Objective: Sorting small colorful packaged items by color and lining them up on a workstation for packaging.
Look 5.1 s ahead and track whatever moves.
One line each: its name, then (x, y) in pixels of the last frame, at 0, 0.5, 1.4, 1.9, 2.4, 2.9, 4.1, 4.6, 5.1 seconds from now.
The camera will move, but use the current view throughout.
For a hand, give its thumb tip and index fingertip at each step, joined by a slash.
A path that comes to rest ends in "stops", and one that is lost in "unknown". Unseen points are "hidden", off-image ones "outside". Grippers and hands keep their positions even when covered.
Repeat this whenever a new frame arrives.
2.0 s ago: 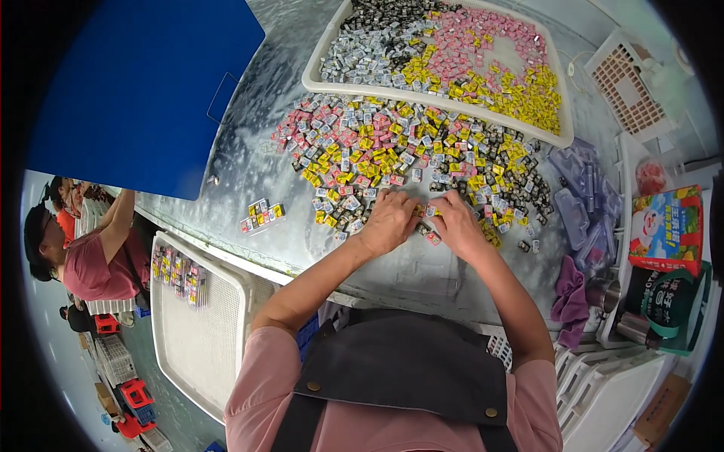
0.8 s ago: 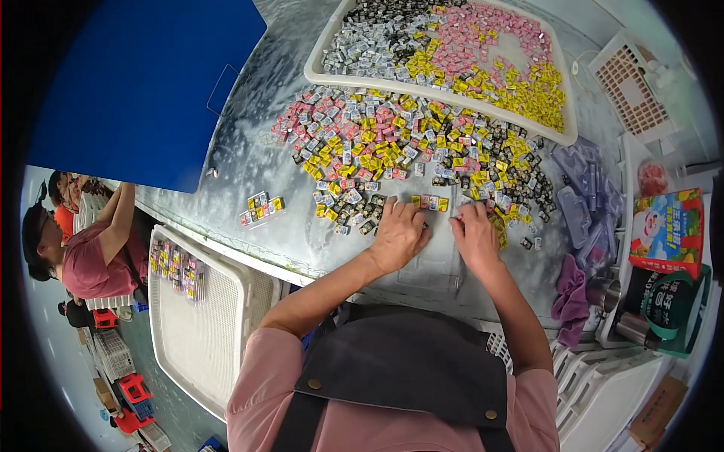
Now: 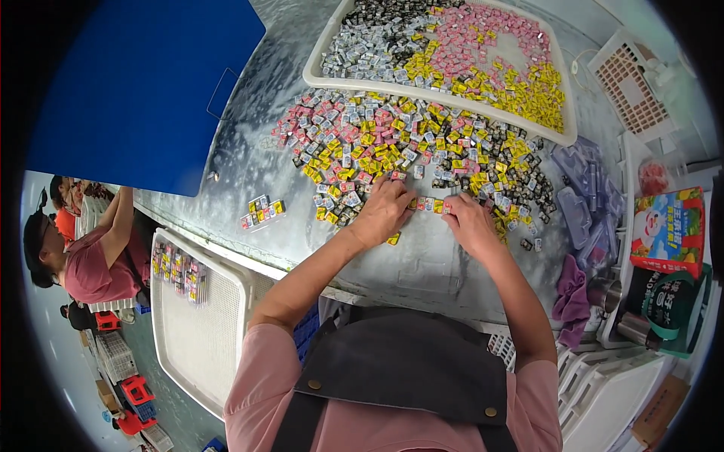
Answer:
long row of colorful packaged erasers: (430, 206) (426, 205) (429, 204) (431, 205) (428, 212) (425, 211) (427, 281) stops
left hand: (409, 214)/(414, 194) (407, 215)/(415, 195) (400, 219)/(402, 198) (409, 208)/(414, 193) (411, 216)/(418, 200) (407, 215)/(413, 202) (407, 282)/(415, 270) (401, 284)/(411, 271) (395, 290)/(410, 272)
right hand: (448, 216)/(450, 205) (444, 188)/(440, 180) (454, 220)/(456, 200) (447, 217)/(445, 200) (441, 220)/(441, 205) (440, 220)/(438, 206) (445, 289)/(442, 275) (451, 287)/(452, 276) (446, 301)/(450, 280)

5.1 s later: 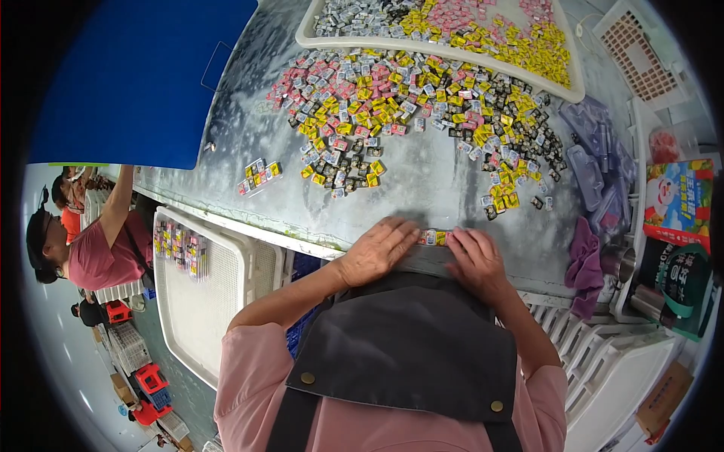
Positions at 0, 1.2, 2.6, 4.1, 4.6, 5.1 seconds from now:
short row of packaged erasers: hidden hidden hidden (449, 183) (432, 223) (432, 222)
left hand: (397, 251)/(412, 231) (392, 178)/(395, 155) (403, 136)/(403, 124) (438, 192)/(442, 181) (421, 230)/(428, 214) (414, 239)/(428, 221)
right hand: (451, 263)/(455, 239) (450, 189)/(455, 166) (442, 180)/(441, 163) (455, 197)/(456, 180) (439, 232)/(437, 219) (446, 245)/(440, 228)

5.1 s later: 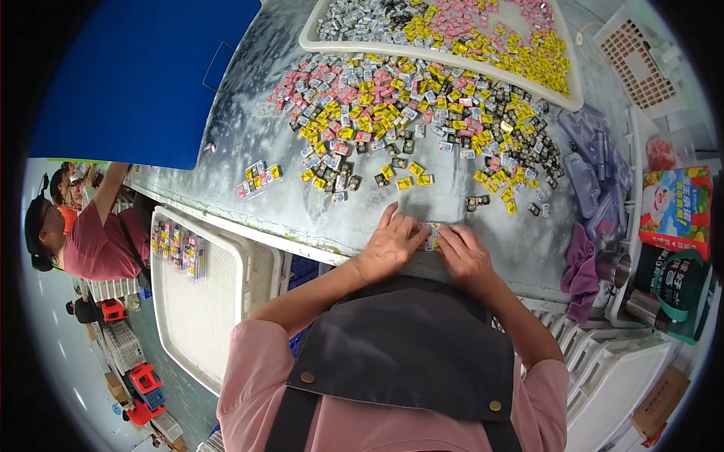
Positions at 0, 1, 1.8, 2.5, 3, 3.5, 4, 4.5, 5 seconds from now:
long row of colorful packaged erasers: (430, 244) (422, 236) (269, 184) (263, 183) stops
clear plastic blister tray: (430, 242) (422, 233) (268, 181) (263, 182) stops
short row of packaged erasers: (432, 228) (415, 224) (257, 174) stops
left hand: (413, 244)/(427, 227) (387, 229)/(385, 216) (247, 194)/(246, 189) (284, 198)/(259, 171) (352, 204)/(348, 181) (362, 218)/(368, 196) (371, 230)/(376, 208) stops
right hand: (445, 251)/(440, 235) (459, 233)/(459, 228) (302, 165)/(304, 159) (386, 218)/(386, 213) (570, 198)/(579, 190) (568, 199)/(574, 192) (571, 202)/(576, 192) stops

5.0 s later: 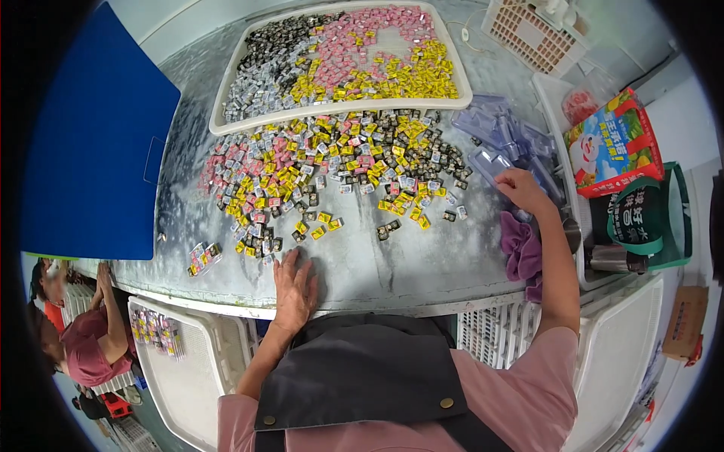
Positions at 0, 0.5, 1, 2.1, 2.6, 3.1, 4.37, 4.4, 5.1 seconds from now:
clear plastic blister tray: (492, 165) (434, 213) (359, 272) stops
left hand: (312, 280)/(309, 261) (313, 273)/(310, 252) (306, 235)/(298, 215) (364, 228)/(352, 196) (369, 249)/(358, 221) (356, 241)/(345, 212) (342, 230)/(336, 207) (342, 234)/(336, 211) (351, 266)/(351, 248)
right hand: (499, 188)/(500, 182) (425, 237)/(422, 232) (350, 232)/(346, 214) (372, 219)/(365, 194) (387, 215)/(382, 203) (349, 166)/(349, 141) (376, 231)/(372, 209) (380, 236)/(376, 215) (371, 233)/(371, 222)

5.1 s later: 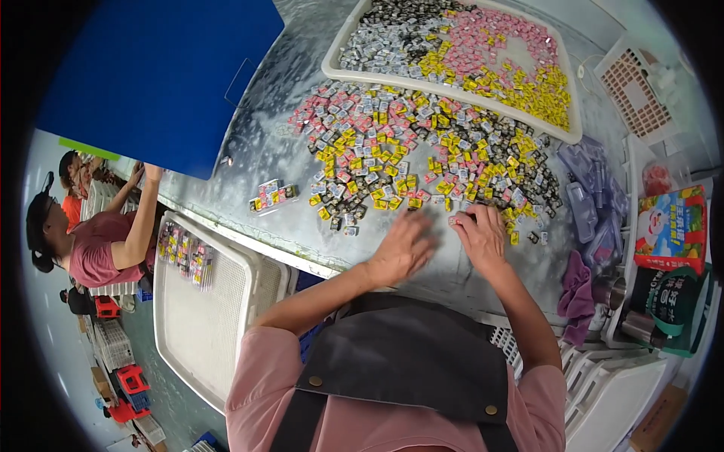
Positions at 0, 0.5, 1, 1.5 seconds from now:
left hand: (428, 253)/(436, 236) (414, 196)/(416, 172) (420, 205)/(420, 191) (418, 212)/(421, 200)
right hand: (457, 227)/(460, 217) (448, 218)/(457, 211) (439, 216)/(447, 212) (449, 203)/(447, 197)

